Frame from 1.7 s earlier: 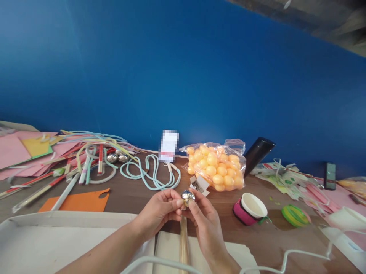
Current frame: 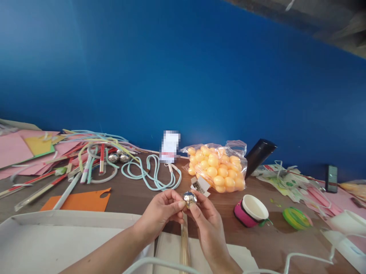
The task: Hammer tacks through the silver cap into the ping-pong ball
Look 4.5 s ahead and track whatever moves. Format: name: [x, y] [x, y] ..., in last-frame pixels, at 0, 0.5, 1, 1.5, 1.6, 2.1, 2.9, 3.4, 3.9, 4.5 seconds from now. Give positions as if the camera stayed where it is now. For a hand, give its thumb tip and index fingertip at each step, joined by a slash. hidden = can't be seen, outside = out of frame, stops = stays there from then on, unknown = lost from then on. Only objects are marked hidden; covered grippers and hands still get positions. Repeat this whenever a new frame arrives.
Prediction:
ping-pong ball with silver cap: [189, 199] [188, 201] [187, 201] [188, 201] [188, 202] [187, 204] [165, 178] [168, 180] [172, 185] [172, 186]
small wooden-handled hammer: [185, 241] [185, 241] [185, 241] [185, 241] [185, 241] [185, 241] [183, 229] [194, 213] [193, 215] [190, 215]
left hand: [185, 201]/[181, 205] [185, 201]/[179, 205] [180, 191]/[180, 200] [184, 197]/[189, 199] [186, 198]/[190, 200] [186, 197]/[189, 204] [161, 176]/[166, 180] [166, 180]/[168, 177] [172, 184]/[172, 184] [172, 184]/[172, 184]
right hand: [194, 204]/[194, 192] [193, 204]/[192, 194] [194, 203]/[191, 192] [190, 203]/[189, 191] [190, 203]/[188, 192] [194, 202]/[188, 191] [183, 232]/[187, 204] [191, 213]/[188, 211] [194, 214]/[192, 195] [193, 214]/[191, 196]

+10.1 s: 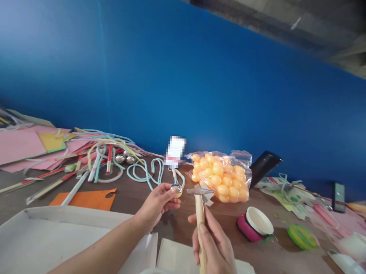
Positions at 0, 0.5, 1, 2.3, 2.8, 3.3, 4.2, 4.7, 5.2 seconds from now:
ping-pong ball with silver cap: [177, 191] [177, 191] [176, 191] [173, 187] [173, 188] [190, 208] [192, 215] [196, 217] [198, 216]
small wooden-handled hammer: [201, 224] [195, 225] [195, 225] [195, 228] [183, 234] [184, 253] stops
left hand: [177, 188]/[175, 190] [178, 188]/[176, 190] [178, 188]/[176, 190] [174, 185]/[172, 187] [174, 185]/[173, 187] [188, 204]/[196, 202] [190, 206]/[193, 210] [206, 197]/[203, 196] [214, 195]/[211, 190]
right hand: [201, 221]/[200, 202] [197, 223]/[196, 203] [197, 222]/[196, 202] [193, 220]/[192, 206] [191, 227]/[190, 212] [199, 218]/[199, 199] [198, 216]/[193, 209] [199, 213]/[196, 212] [199, 213]/[197, 211]

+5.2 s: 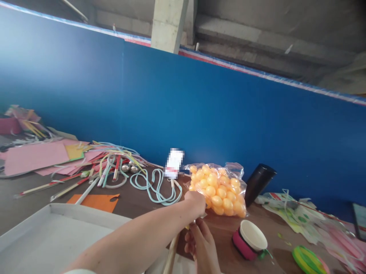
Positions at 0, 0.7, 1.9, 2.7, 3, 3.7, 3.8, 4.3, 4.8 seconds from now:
left hand: [209, 207]/[207, 201] [206, 209]/[204, 205] [183, 216]/[181, 216] [185, 217]/[182, 217] [185, 218]/[182, 217] [183, 216]/[180, 216] [182, 216]/[180, 216] [183, 218]/[181, 217] [185, 217]/[182, 218]
right hand: [190, 219]/[189, 219] [188, 219]/[186, 220] [190, 218]/[186, 215] [190, 219]/[187, 217] [190, 220]/[187, 217] [191, 220]/[191, 211] stops

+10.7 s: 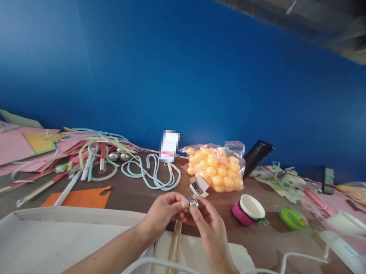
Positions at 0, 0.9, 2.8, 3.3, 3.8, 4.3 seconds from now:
ping-pong ball with silver cap: [192, 203] [192, 203] [174, 186] stops
small wooden-handled hammer: [174, 244] [174, 244] hidden [195, 210] [189, 213] [192, 211]
left hand: [188, 202]/[185, 207] [188, 203]/[185, 208] [169, 180]/[172, 185] [167, 180]/[169, 183] [169, 181]/[173, 179] [169, 182]/[171, 179]

